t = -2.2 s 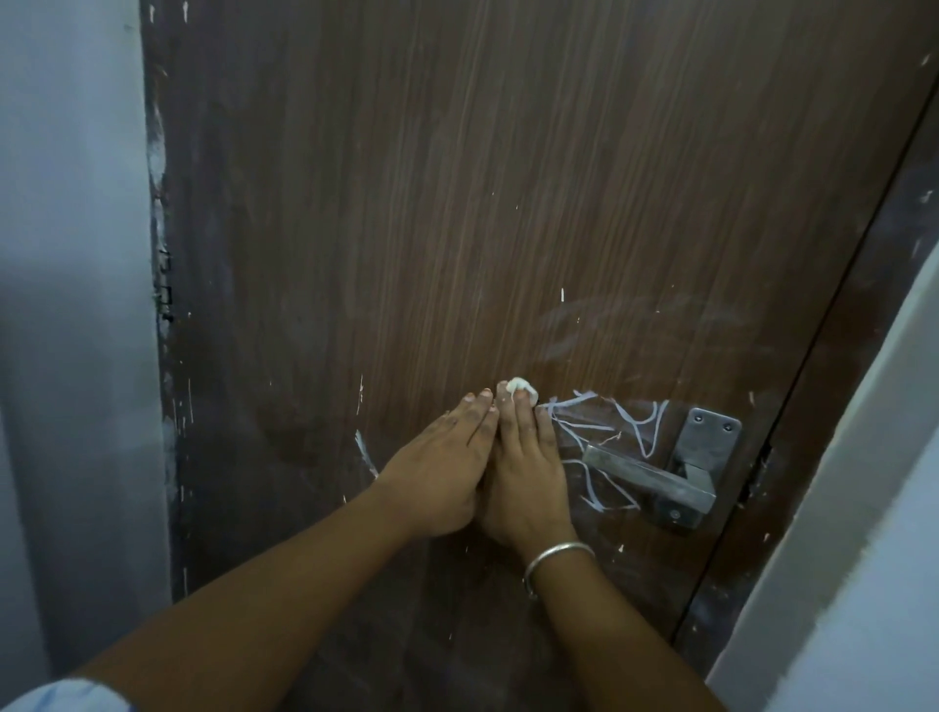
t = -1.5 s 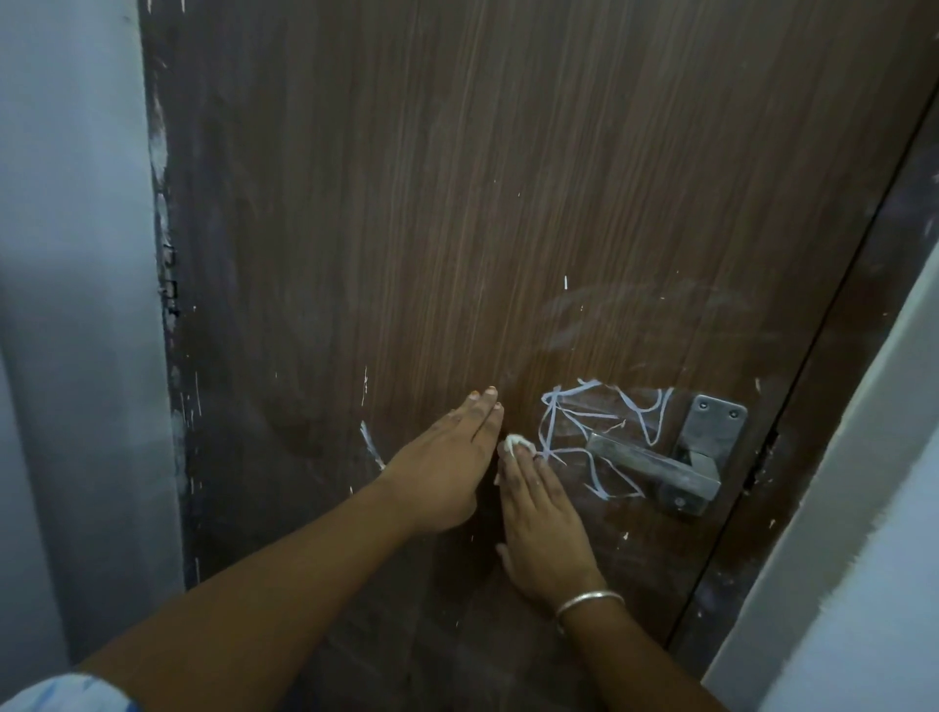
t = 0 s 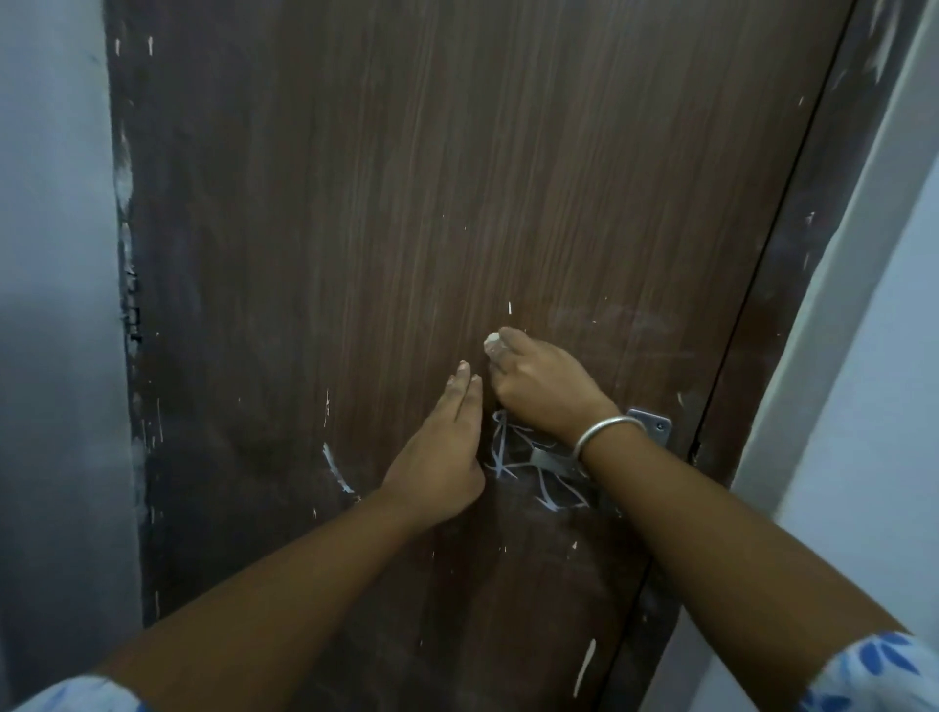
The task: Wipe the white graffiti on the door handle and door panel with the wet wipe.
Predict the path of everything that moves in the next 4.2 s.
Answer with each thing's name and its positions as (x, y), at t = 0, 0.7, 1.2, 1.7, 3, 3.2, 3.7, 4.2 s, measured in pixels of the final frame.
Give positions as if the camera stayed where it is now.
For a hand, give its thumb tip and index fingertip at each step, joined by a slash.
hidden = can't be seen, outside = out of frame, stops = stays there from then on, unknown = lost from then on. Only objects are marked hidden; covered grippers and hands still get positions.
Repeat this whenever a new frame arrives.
white wet wipe: (493, 344) (604, 393) (542, 395) (575, 410) (566, 404) (515, 396) (551, 404) (577, 408)
left hand: (465, 453)/(475, 364) (471, 463)/(472, 392) (493, 459)/(485, 388) (453, 458)/(448, 386) (470, 477)/(478, 402) (474, 481)/(481, 405) (484, 483)/(483, 407) (473, 489)/(481, 410)
right hand: (499, 376)/(493, 362) (631, 422)/(621, 418) (553, 406)/(551, 406) (600, 424)/(598, 431) (591, 404)/(589, 404) (543, 387)/(537, 387) (575, 396)/(569, 404) (599, 410)/(595, 410)

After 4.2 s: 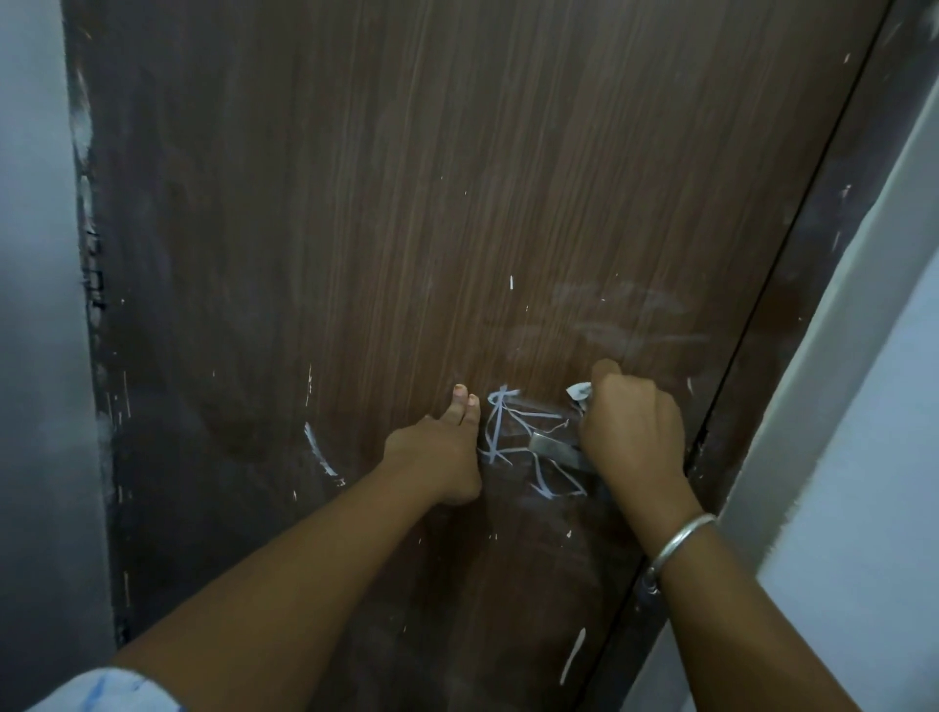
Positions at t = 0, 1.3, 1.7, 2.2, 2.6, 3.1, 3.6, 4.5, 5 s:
white wet wipe: (580, 392) (579, 405) (529, 395) (511, 392) (512, 397) (513, 404) (511, 408) (575, 425) (576, 427)
left hand: (466, 475)/(476, 392) (459, 474)/(475, 392) (458, 472)/(475, 389) (450, 473)/(474, 391) (467, 478)/(474, 407) (457, 487)/(474, 390) stops
right hand: (603, 394)/(600, 395) (604, 405)/(598, 411) (555, 395)/(550, 411) (536, 390)/(526, 401) (465, 379)/(465, 395) (533, 388)/(534, 392) (532, 393)/(531, 392) (590, 412)/(590, 418) (581, 415)/(593, 417)

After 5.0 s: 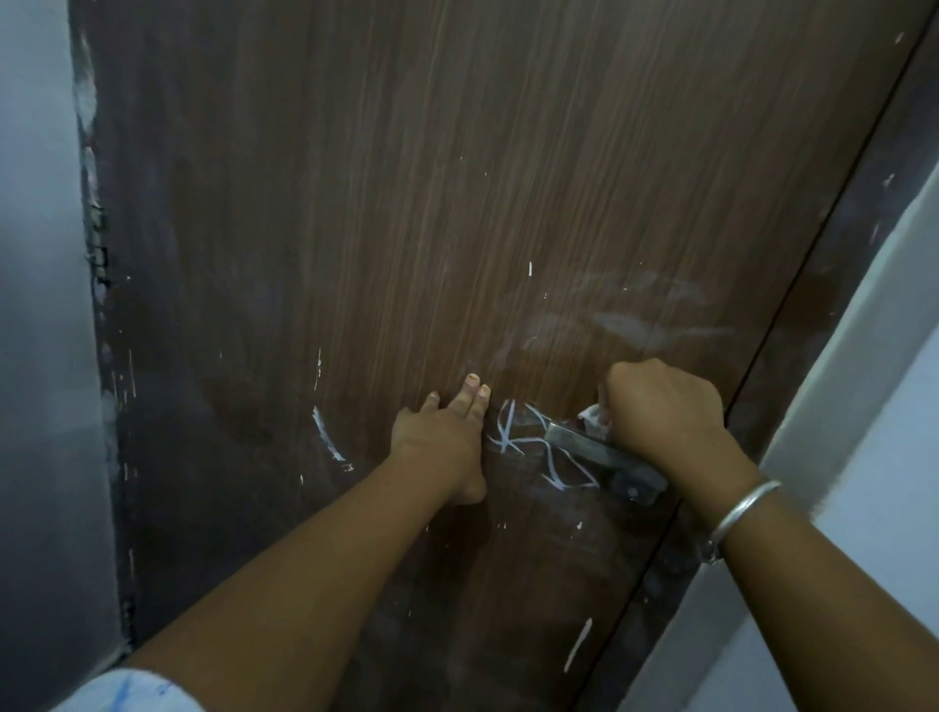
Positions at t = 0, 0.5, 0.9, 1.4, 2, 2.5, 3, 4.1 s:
white wet wipe: (593, 418) (540, 411) (543, 415) (524, 409) (503, 402) (500, 394) (533, 408) (600, 428)
left hand: (472, 481)/(485, 379) (469, 489)/(484, 380) (468, 487)/(483, 378) (465, 480)/(486, 380) (449, 461)/(485, 383) (448, 470)/(482, 388) (467, 485)/(487, 388) (458, 476)/(485, 377)
right hand: (598, 406)/(611, 409) (558, 405)/(556, 410) (560, 411)/(556, 417) (533, 382)/(530, 376) (478, 468)/(496, 424) (478, 462)/(493, 408) (469, 495)/(525, 416) (510, 503)/(580, 465)

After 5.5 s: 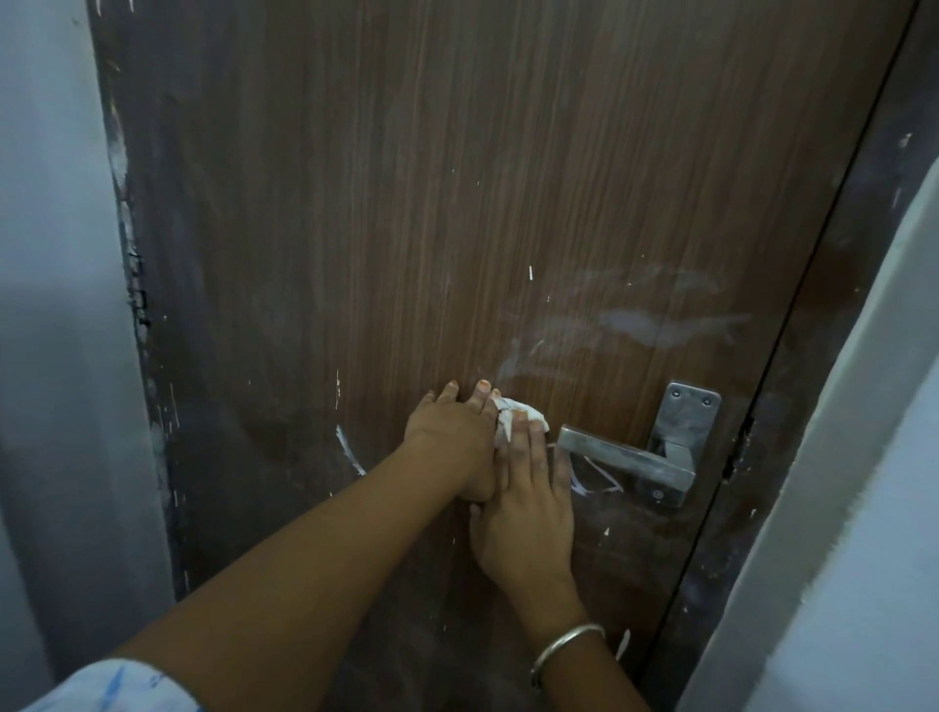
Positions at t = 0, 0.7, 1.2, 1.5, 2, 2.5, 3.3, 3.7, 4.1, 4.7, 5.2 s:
white wet wipe: (519, 415) (511, 411) (515, 426) (515, 420) (560, 426) (597, 433) (513, 435) (521, 428) (528, 421) (525, 440) (519, 455)
left hand: (489, 472)/(500, 382) (491, 448)/(502, 383) (478, 448)/(498, 382) (481, 454)/(500, 384) (474, 467)/(499, 384) (477, 471)/(498, 385) (494, 462)/(499, 382) (486, 469)/(499, 383) stops
right hand: (470, 517)/(502, 431) (462, 499)/(486, 427) (471, 499)/(500, 433) (478, 517)/(500, 439) (509, 532)/(558, 458) (512, 529)/(577, 466) (457, 520)/(479, 449) (493, 522)/(512, 448) (506, 522)/(521, 441) (510, 553)/(519, 461) (510, 565)/(513, 473)

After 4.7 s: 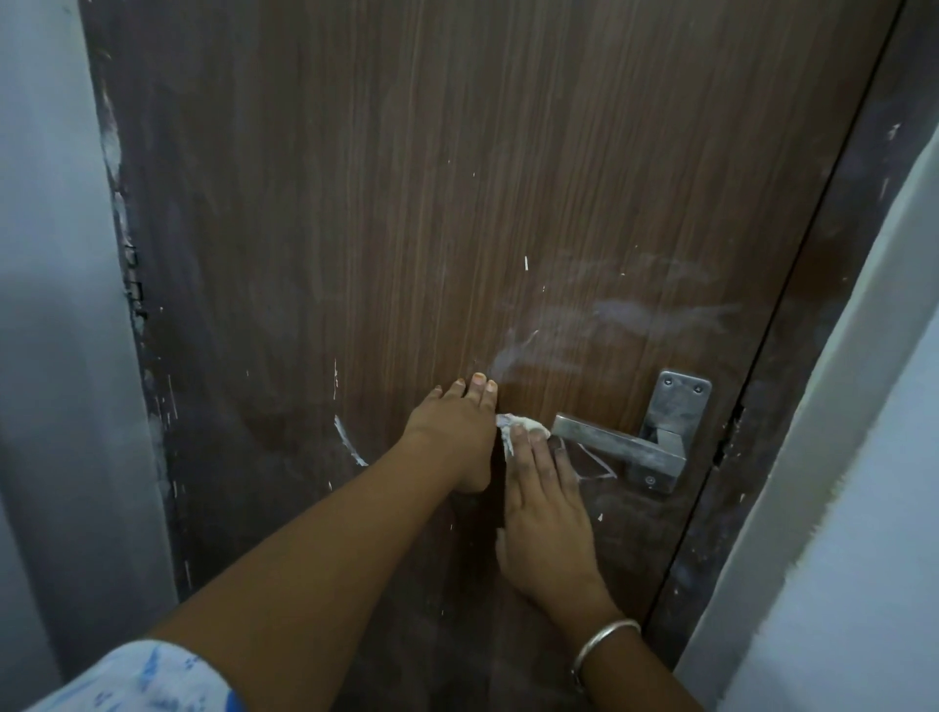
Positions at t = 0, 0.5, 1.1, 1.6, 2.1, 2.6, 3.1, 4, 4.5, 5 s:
white wet wipe: (521, 429) (514, 443) (545, 413) (532, 426) (535, 451) (566, 454) (595, 447) (554, 481) (542, 450) (674, 511)
right hand: (505, 538)/(514, 449) (506, 550)/(509, 461) (503, 523)/(537, 440) (503, 533)/(535, 452) (509, 551)/(534, 467) (531, 549)/(564, 471) (541, 534)/(590, 466) (515, 581)/(546, 493) (497, 551)/(536, 463) (594, 575)/(665, 516)

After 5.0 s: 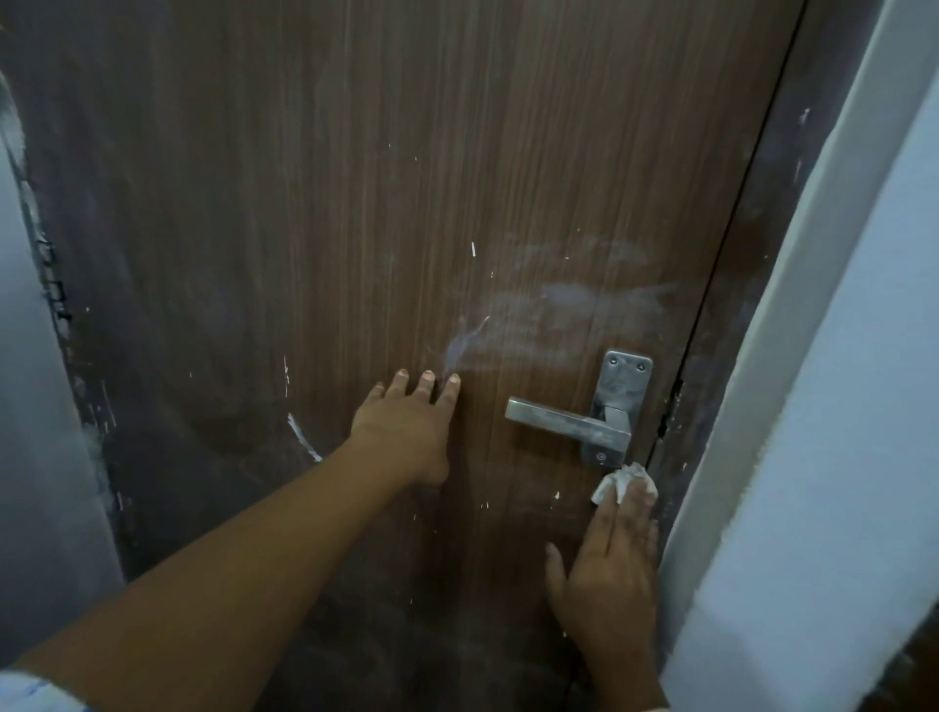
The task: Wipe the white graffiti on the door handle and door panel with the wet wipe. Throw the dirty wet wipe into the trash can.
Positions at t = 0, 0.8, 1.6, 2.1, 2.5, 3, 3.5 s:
white wet wipe: (624, 484) (640, 342) (634, 427) (544, 396) (615, 465) (768, 612) hidden
left hand: (442, 453)/(457, 362) (566, 434)/(556, 354) (531, 483)/(533, 385) (519, 476)/(511, 377) (490, 473)/(484, 389) (757, 632)/(746, 637) unknown
right hand: (552, 552)/(615, 491) (636, 430)/(630, 344) (622, 439)/(624, 440) (542, 447)/(539, 430) (501, 440)/(491, 426) (811, 639)/(785, 611) unknown

